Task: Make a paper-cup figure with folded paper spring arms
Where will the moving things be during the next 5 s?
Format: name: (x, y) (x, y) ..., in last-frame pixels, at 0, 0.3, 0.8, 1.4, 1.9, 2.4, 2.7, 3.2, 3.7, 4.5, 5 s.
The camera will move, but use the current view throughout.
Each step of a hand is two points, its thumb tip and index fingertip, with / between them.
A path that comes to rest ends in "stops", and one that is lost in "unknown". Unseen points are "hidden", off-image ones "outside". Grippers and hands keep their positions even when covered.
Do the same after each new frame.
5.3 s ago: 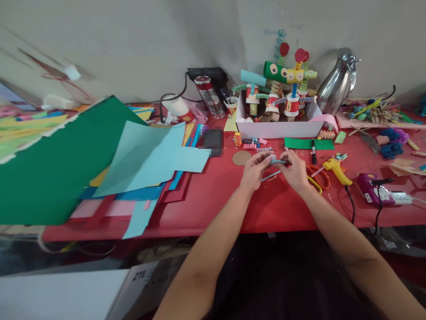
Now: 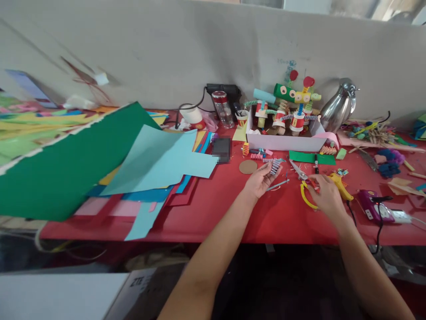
light blue and pink folded paper spring: (275, 167) (273, 167) (267, 164) (269, 164) (272, 165) (274, 166) (274, 167) (274, 167) (275, 167) (280, 171) (284, 172)
yellow-handled scissors: (306, 184) (306, 185) (310, 193) (308, 194) (309, 194) (306, 191) (305, 192) (305, 192) (310, 192) (308, 208) (308, 208)
left hand: (272, 165)/(274, 161) (270, 165)/(270, 161) (265, 161)/(268, 158) (267, 162)/(271, 159) (268, 163)/(271, 162) (271, 164)/(273, 161) (272, 163)/(274, 160) (271, 164)/(274, 162) (275, 166)/(274, 160) (280, 170)/(277, 164) (284, 175)/(281, 170)
right hand: (309, 186)/(306, 181) (318, 196)/(316, 188) (309, 212)/(312, 186) (306, 211)/(305, 189) (305, 206)/(306, 187) (302, 202)/(302, 187) (302, 202)/(302, 187) (302, 201)/(302, 187) (311, 198)/(313, 189) (276, 180)/(274, 161) (284, 174)/(281, 171)

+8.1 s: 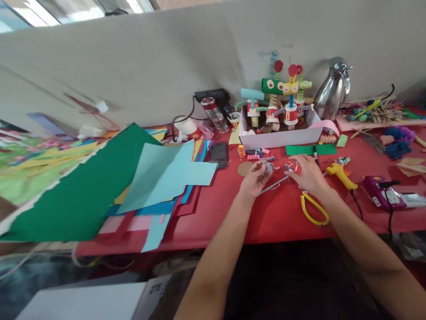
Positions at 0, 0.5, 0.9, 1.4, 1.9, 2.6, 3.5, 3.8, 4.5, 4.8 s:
light blue and pink folded paper spring: (268, 168) (259, 165) (269, 166) (271, 168) (267, 163) (270, 166) (273, 165) (272, 166) (273, 170) (275, 170)
pink and red folded paper spring: (253, 157) (253, 157) (253, 157) (253, 157) (253, 157) (253, 157) (254, 156) (259, 155) (269, 166) (267, 171)
left hand: (270, 165)/(265, 164) (255, 158)/(259, 157) (271, 168)/(268, 162) (270, 174)/(268, 167) (263, 171)/(262, 159) (268, 172)/(269, 166) (251, 161)/(253, 155) (257, 161)/(257, 157) (268, 166)/(265, 166) (266, 172)/(266, 166)
right hand: (286, 172)/(286, 164) (315, 199)/(316, 191) (279, 175)/(272, 165) (276, 170)/(273, 166) (275, 168)/(271, 161) (275, 165)/(273, 160) (274, 166)/(275, 161) (273, 165)/(273, 161) (274, 169)/(272, 163) (277, 168)/(272, 167)

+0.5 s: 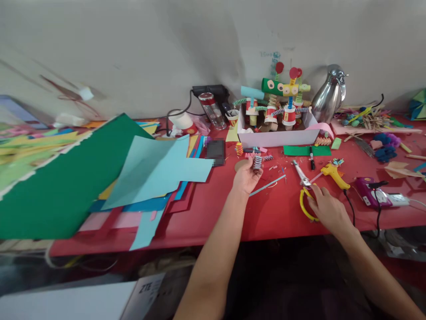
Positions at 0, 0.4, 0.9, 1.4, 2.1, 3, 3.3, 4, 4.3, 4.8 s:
light blue and pink folded paper spring: (257, 163) (267, 164) (268, 167) (265, 162) (267, 165) (271, 164) (270, 165) (270, 169) stops
pink and red folded paper spring: (249, 156) (249, 156) (249, 156) (249, 156) (249, 156) (252, 154) (258, 154) (267, 164) (265, 170) (263, 170)
left hand: (254, 156)/(258, 155) (269, 166)/(267, 161) (268, 172)/(266, 165) (260, 169)/(259, 158) (265, 170)/(266, 165) (248, 160)/(251, 154) (255, 159)/(255, 155) (266, 164)/(263, 164) (263, 170)/(264, 165) (265, 176)/(266, 166)
right hand: (310, 198)/(311, 190) (276, 173)/(271, 164) (274, 169)/(270, 165) (273, 168)/(268, 160) (272, 164)/(270, 159) (272, 164)/(273, 160) (271, 164)/(271, 160) (272, 167)/(270, 162) (274, 167)/(269, 166) (273, 175)/(268, 169)

